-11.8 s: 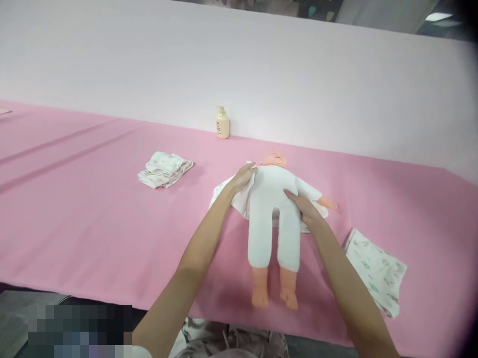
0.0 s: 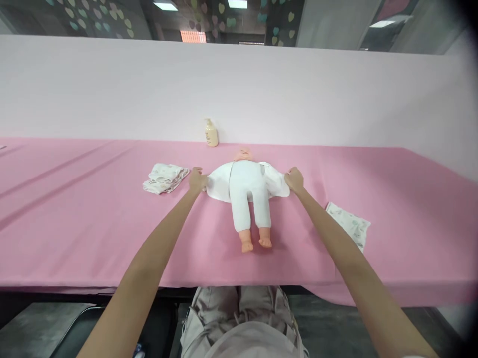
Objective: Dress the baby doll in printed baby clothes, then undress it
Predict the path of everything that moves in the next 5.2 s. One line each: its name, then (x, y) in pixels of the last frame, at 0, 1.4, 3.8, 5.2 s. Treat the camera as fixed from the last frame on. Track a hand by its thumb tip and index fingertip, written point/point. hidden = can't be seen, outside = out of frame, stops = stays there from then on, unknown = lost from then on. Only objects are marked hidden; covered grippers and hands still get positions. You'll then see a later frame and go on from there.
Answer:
white printed baby pants: (350, 225) (282, 252) (254, 207) (244, 211)
left hand: (209, 177)/(207, 170) (281, 250)/(280, 245) (224, 168)/(226, 164) (238, 191)/(237, 192)
right hand: (288, 174)/(286, 173) (284, 243)/(281, 224) unknown

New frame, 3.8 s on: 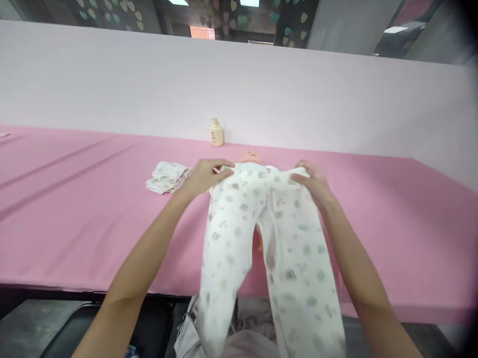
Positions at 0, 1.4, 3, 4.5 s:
white printed baby pants: (263, 217) (249, 219) (255, 219) (254, 226)
left hand: (233, 173)/(234, 169) (244, 197)/(243, 197) (236, 195)/(242, 196) (233, 192)/(240, 193)

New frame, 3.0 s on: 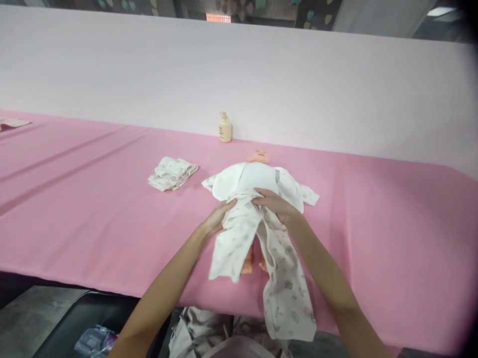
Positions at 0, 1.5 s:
right hand: (250, 201)/(248, 190) (247, 217)/(242, 210)

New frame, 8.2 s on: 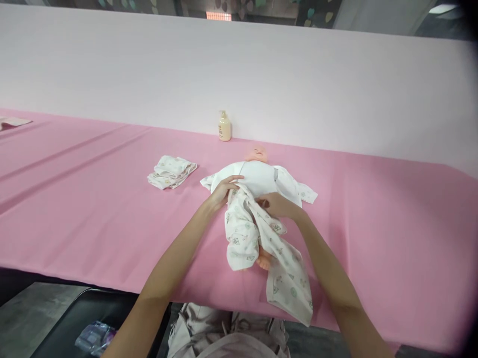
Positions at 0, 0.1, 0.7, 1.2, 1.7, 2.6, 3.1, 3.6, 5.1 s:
white printed baby pants: (256, 231) (257, 230) (256, 224) (254, 227) (250, 223) (245, 218) stops
left hand: (240, 191)/(245, 178) (244, 189)/(252, 178) (257, 193)/(261, 194) (257, 209)/(264, 197) (254, 206)/(260, 196) (254, 185)/(260, 187) (254, 183)/(259, 181) (259, 189)/(261, 187) (253, 189)/(249, 193)

